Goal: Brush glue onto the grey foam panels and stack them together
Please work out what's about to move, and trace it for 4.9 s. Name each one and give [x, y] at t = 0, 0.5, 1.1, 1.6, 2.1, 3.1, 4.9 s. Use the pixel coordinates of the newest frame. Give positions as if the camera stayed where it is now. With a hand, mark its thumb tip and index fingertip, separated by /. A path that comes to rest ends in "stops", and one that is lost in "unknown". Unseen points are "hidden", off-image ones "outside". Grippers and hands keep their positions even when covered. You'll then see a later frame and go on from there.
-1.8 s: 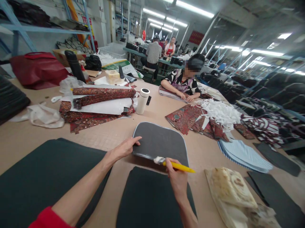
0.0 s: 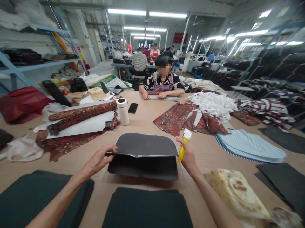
yellow-handled glue brush: [183, 146] [200, 129] outside outside outside outside outside
grey foam panel: [145, 145] [146, 115] [141, 210] [147, 225] outside outside outside
left hand: [114, 156]/[115, 155] [92, 127]/[84, 118] [83, 219]/[99, 197] outside/[105, 201] outside/[103, 216] outside/[105, 214] outside/[107, 204]
right hand: [177, 150]/[176, 141] [186, 125]/[189, 119] outside/[210, 226] outside outside outside outside

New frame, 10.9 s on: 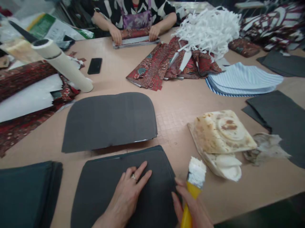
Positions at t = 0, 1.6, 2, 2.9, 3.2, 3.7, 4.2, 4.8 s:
yellow-handled glue brush: [192, 193] hidden hidden hidden [180, 186] [156, 191] [160, 180] [161, 180]
grey foam panel: [124, 196] [86, 219] [86, 214] [92, 214] [125, 209] [122, 213] stops
left hand: [131, 185]/[151, 172] [74, 207]/[76, 196] [75, 202]/[79, 192] [77, 200]/[82, 190] [75, 198]/[87, 184] [118, 189]/[120, 174] [115, 189]/[124, 177] [121, 185]/[123, 167]

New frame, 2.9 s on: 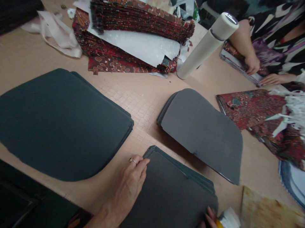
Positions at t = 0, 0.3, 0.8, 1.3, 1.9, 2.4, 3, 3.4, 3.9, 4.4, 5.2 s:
yellow-handled glue brush: hidden [214, 227] [209, 222] [213, 214] [213, 214] [212, 213] [212, 227] [210, 227] outside outside outside
grey foam panel: [169, 199] [169, 207] [170, 210] [175, 213] [177, 214] [175, 214] [171, 207] [173, 200] [172, 198] [171, 206] [165, 212]
dark green panel: [62, 124] [62, 124] [62, 124] [62, 124] [62, 124] [62, 124] [62, 124] [62, 124] [62, 124] [62, 124] [56, 154]
left hand: [142, 166]/[150, 161] [153, 168]/[165, 164] [173, 185]/[188, 179] [180, 189]/[195, 187] [184, 189]/[199, 179] [157, 177]/[161, 156] [158, 200]/[167, 183] outside/[184, 214] outside/[184, 213] outside/[180, 223] [92, 192]/[109, 167]

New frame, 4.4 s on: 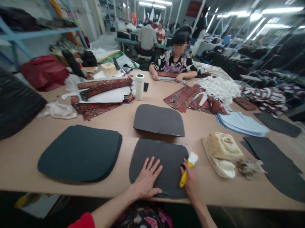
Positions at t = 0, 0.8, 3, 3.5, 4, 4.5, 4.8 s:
yellow-handled glue brush: [188, 169] [183, 169] [139, 117] [138, 108] [153, 96] [166, 98] [178, 101]
dark green panel: [80, 153] [88, 163] [140, 146] stops
left hand: [160, 195]/[163, 169] [109, 152]/[114, 149] [160, 132]/[162, 126] [158, 132]/[160, 128] [155, 131]/[161, 127] [152, 133]/[161, 126] [153, 131]/[161, 125]
right hand: [181, 170]/[181, 165] [174, 168]/[176, 163] [134, 117]/[134, 118] [134, 109]/[135, 111] [147, 96]/[148, 98] [162, 98]/[162, 100] [174, 100]/[174, 102]

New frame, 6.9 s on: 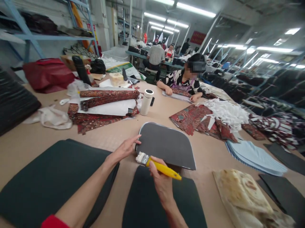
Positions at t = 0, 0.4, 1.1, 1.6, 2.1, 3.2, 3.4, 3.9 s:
yellow-handled glue brush: [159, 167] [165, 167] [197, 171] [212, 170] [229, 173] [239, 181] [242, 188] [230, 176]
grey foam panel: [166, 145] [165, 146] [166, 143] [167, 142] [166, 141] [168, 141] [168, 142] [172, 133]
left hand: [132, 145]/[141, 135] [130, 147]/[141, 138] [142, 152]/[154, 144] [158, 159]/[167, 150] [158, 156]/[167, 149] [160, 155]/[166, 151] [159, 155]/[167, 153] [157, 136]/[160, 136]
right hand: [153, 162]/[151, 158] [159, 163]/[159, 161] [191, 166]/[188, 167] [205, 164]/[200, 166] [218, 165]/[214, 171] [230, 172]/[224, 170] [233, 177]/[227, 172] [213, 174]/[218, 165]

